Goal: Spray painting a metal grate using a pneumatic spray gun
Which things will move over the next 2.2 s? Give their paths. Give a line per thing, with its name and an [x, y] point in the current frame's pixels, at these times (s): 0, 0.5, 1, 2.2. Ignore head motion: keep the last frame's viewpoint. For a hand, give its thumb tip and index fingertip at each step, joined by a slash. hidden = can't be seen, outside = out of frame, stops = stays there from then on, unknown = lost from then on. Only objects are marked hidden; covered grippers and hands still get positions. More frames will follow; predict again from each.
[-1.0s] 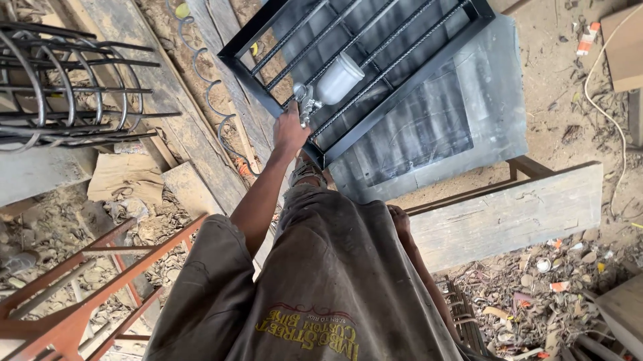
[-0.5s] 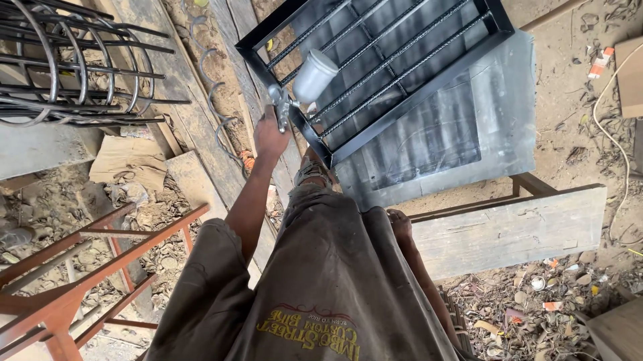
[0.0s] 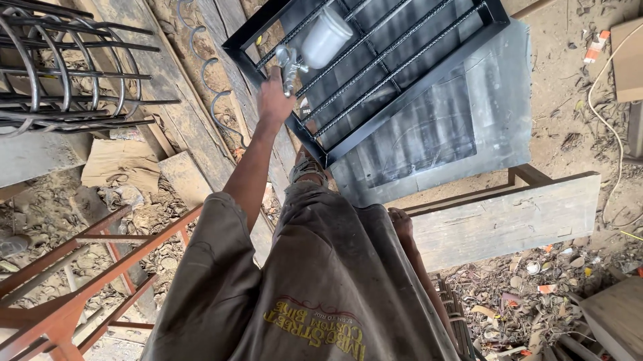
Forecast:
pneumatic spray gun with paint cup: [308, 52] [303, 53] [286, 93] [313, 238]
left hand: [291, 92]/[283, 78] [292, 93]/[279, 79] [278, 138]/[268, 119] [310, 235]/[297, 210]
right hand: [389, 211]/[385, 206] [391, 204]/[390, 201] [385, 181]/[383, 178] [295, 295]/[324, 253]

